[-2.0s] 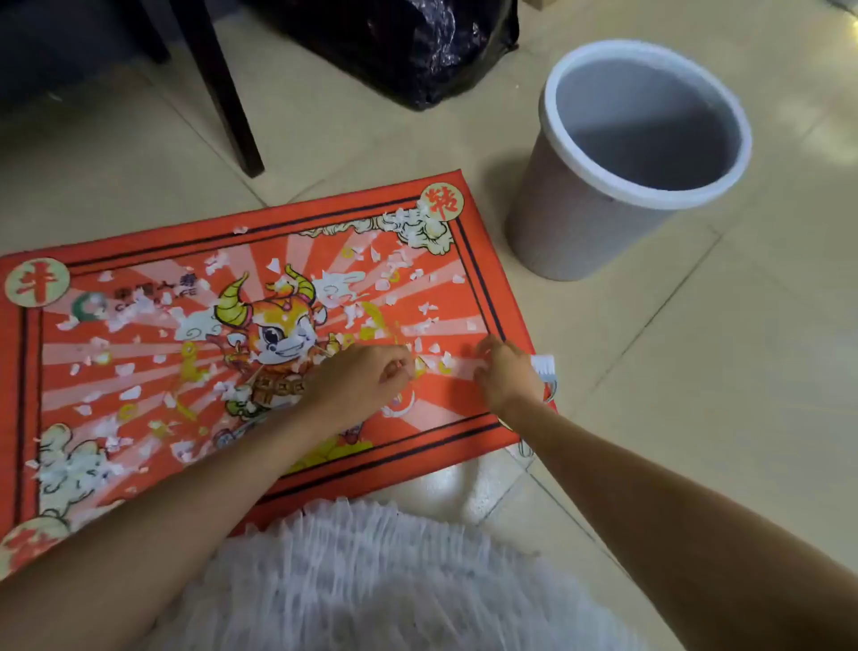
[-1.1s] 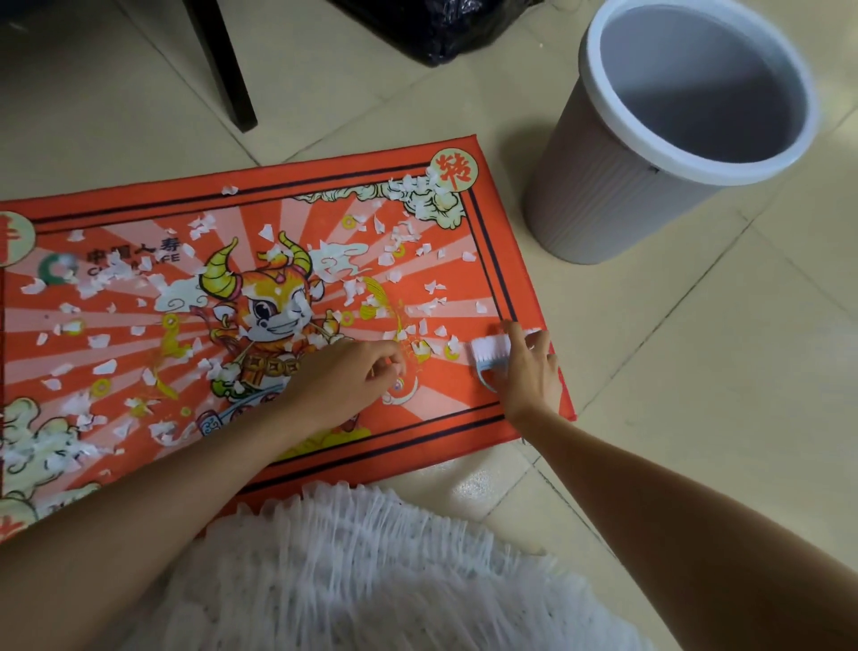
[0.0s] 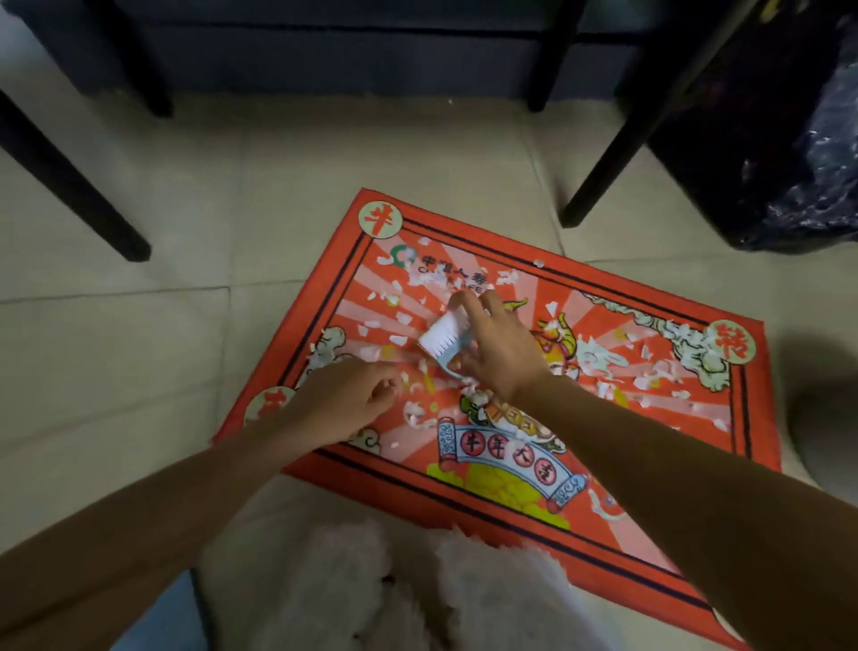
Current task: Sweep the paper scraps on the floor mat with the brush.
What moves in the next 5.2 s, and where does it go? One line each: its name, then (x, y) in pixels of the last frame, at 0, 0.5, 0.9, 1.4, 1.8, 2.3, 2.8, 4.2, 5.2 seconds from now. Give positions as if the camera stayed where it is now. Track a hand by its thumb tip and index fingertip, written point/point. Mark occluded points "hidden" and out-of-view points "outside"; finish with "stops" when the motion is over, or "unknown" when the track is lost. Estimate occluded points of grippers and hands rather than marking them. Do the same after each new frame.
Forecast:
small blue and white scrub brush: (449, 337) (342, 362) (294, 396) (302, 407) (365, 385) (367, 384) (298, 401) (399, 374) (455, 369)
left hand: (393, 387)/(400, 391) (298, 398)/(308, 400) (293, 427)/(277, 389) (317, 461)/(278, 382) (317, 460)/(280, 377) (321, 460)/(285, 374) (321, 461)/(278, 378) (348, 455)/(314, 372) (382, 469)/(356, 378)
right hand: (461, 357)/(454, 308) (378, 351)/(343, 321) (321, 381)/(290, 367) (317, 388)/(301, 385) (372, 366)/(354, 366) (399, 368)/(349, 375) (328, 387)/(304, 394) (416, 357)/(399, 362) (486, 362)/(450, 365)

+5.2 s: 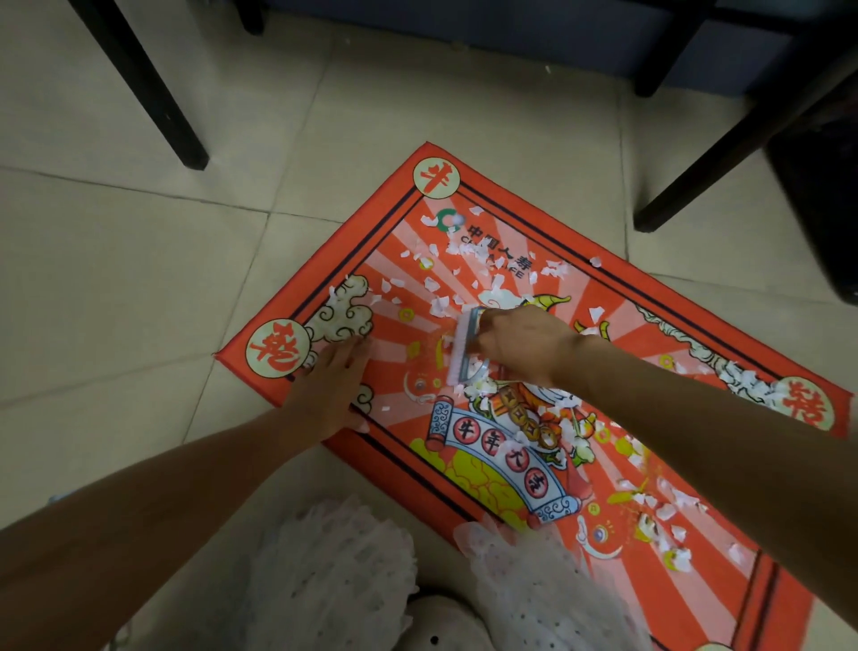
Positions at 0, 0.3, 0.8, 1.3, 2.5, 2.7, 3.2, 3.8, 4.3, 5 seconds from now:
small blue and white scrub brush: (465, 346) (403, 373) (425, 369) (385, 380) (406, 388) (445, 373) (449, 334) (330, 259) (355, 284) (343, 281)
left hand: (368, 429)/(366, 332) (363, 430)/(360, 331) (363, 430)/(361, 325) (338, 434)/(351, 327) (370, 436)/(372, 334) (370, 433)/(374, 332) (364, 421)/(358, 324) (327, 373)/(296, 291) (322, 372)/(302, 291) (317, 369)/(314, 293)
right hand: (503, 350)/(465, 344) (450, 376)/(402, 375) (466, 372)/(437, 373) (425, 393)/(387, 379) (450, 393)/(412, 394) (490, 377)/(460, 383) (493, 353)/(447, 331) (359, 269)/(346, 260) (375, 276)/(362, 272) (381, 293)/(353, 279)

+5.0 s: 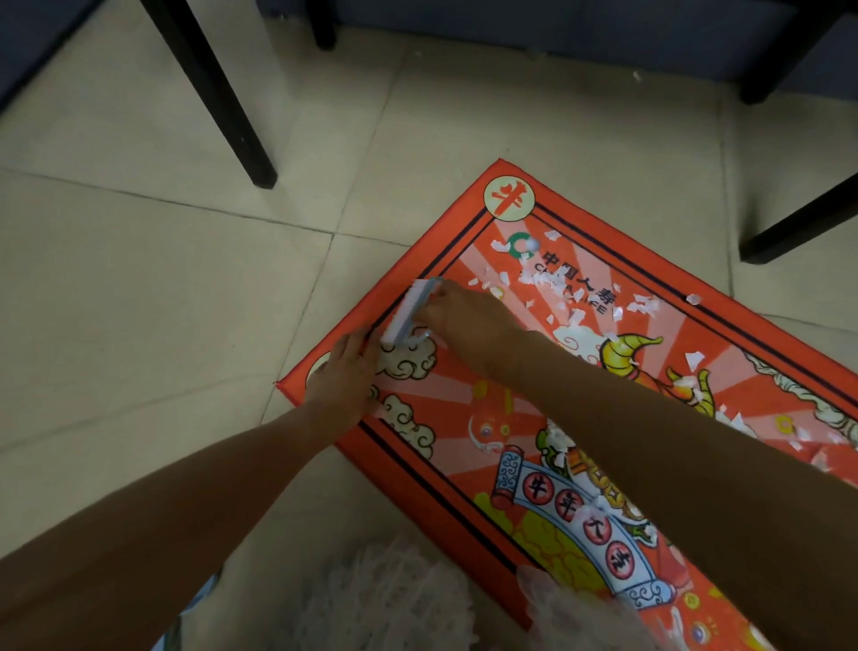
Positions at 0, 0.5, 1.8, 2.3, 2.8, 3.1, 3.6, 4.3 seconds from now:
small blue and white scrub brush: (409, 314) (457, 334) (522, 347) (505, 344) (574, 358) (518, 343) (571, 364) (499, 347)
left hand: (375, 403)/(376, 322) (375, 401)/(376, 323) (439, 433)/(432, 338) (461, 435)/(453, 332) (501, 448)/(504, 340) (473, 432)/(470, 327) (485, 445)/(487, 333) (469, 432)/(466, 328)
right hand: (450, 329)/(419, 312) (480, 346)/(472, 333) (561, 358)/(524, 340) (542, 348)/(514, 335) (627, 383)/(582, 362) (557, 360)/(524, 341) (618, 383)/(560, 353) (534, 370)/(494, 343)

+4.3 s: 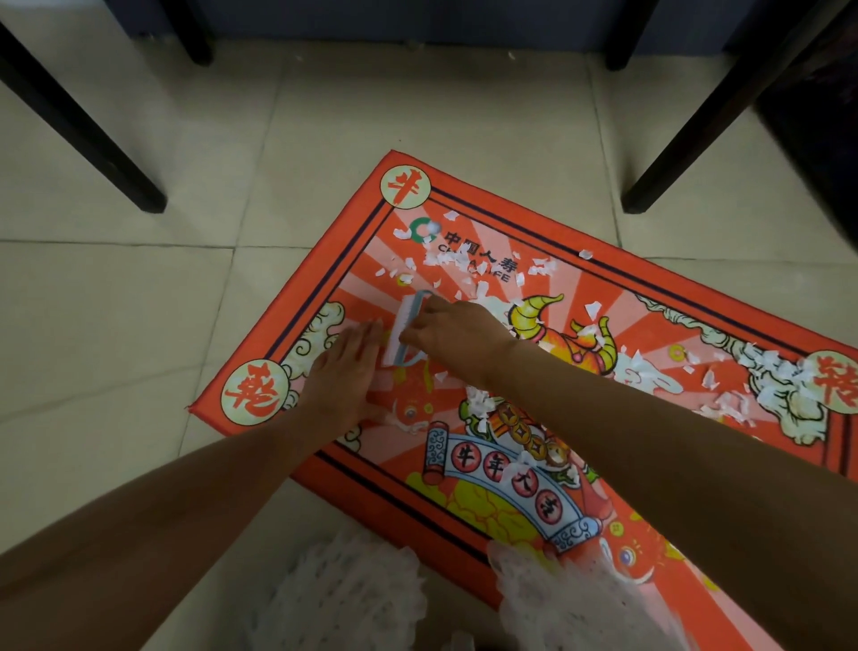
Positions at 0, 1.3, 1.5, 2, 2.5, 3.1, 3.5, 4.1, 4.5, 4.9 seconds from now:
small blue and white scrub brush: (406, 329) (405, 234) (387, 219) (387, 234) (422, 272) (398, 251) (414, 275) (444, 287) (423, 290) (480, 336)
left hand: (396, 418)/(376, 317) (403, 327)/(360, 262) (404, 327)/(354, 260) (402, 326)/(354, 259) (393, 331)/(351, 275) (394, 333)/(351, 271) (392, 331)/(367, 273) (407, 352)/(386, 283) (407, 370)/(379, 290) (409, 372)/(388, 297)
right hand: (442, 345)/(402, 326) (450, 246)/(405, 207) (437, 236)/(392, 188) (421, 254)/(380, 212) (459, 274)/(400, 229) (438, 257)/(381, 207) (449, 279)/(385, 232) (491, 302)/(426, 252) (452, 281)/(420, 265) (500, 305)/(467, 298)

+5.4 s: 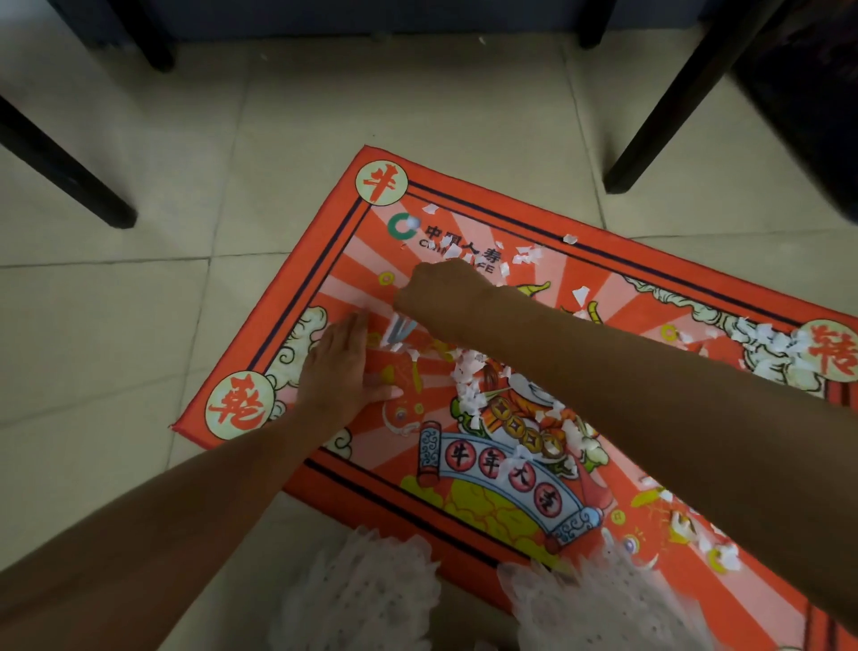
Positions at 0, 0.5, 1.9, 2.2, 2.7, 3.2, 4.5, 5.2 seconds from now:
small blue and white scrub brush: (401, 323) (448, 343) (451, 271) (423, 205) (407, 202) (427, 233) (413, 243) (476, 297)
left hand: (403, 389)/(360, 309) (405, 393)/(370, 305) (410, 335)/(380, 282) (413, 298)/(389, 253) (417, 287)/(391, 243) (416, 298)/(396, 245) (413, 315)/(382, 272) (406, 324)/(397, 280)
right hand: (424, 302)/(399, 292) (464, 312)/(438, 305) (487, 248)/(453, 237) (467, 200)/(440, 182) (425, 203)/(418, 185) (444, 205)/(428, 202) (424, 231)/(412, 219) (523, 279)/(469, 271)

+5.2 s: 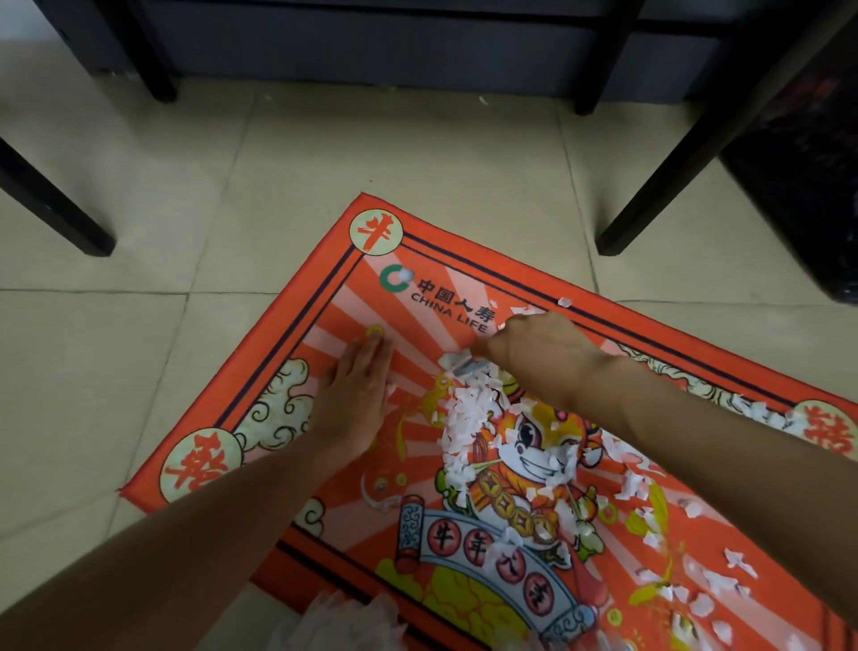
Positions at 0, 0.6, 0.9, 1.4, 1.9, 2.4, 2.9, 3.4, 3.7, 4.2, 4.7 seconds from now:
small blue and white scrub brush: (468, 360) (493, 297) (498, 285) (503, 336) (527, 349) (556, 279) (556, 292) (546, 329) (542, 362) (498, 308) (502, 364)
left hand: (392, 380)/(386, 333) (435, 365)/(433, 321) (435, 368)/(434, 324) (433, 367)/(437, 322) (442, 371)/(463, 317) (446, 375)/(470, 326) (441, 373)/(470, 326) (432, 380)/(474, 329) (427, 389)/(473, 337) (434, 391)/(467, 339) (418, 403)/(434, 342)
right hand: (518, 345)/(462, 332) (550, 289)/(487, 252) (540, 284)/(494, 254) (548, 327)/(483, 282) (596, 364)/(525, 287) (615, 295)/(583, 252) (604, 299)/(575, 260) (586, 329)/(550, 279) (584, 356)/(534, 303) (549, 306)/(500, 261) (529, 334)/(472, 302)

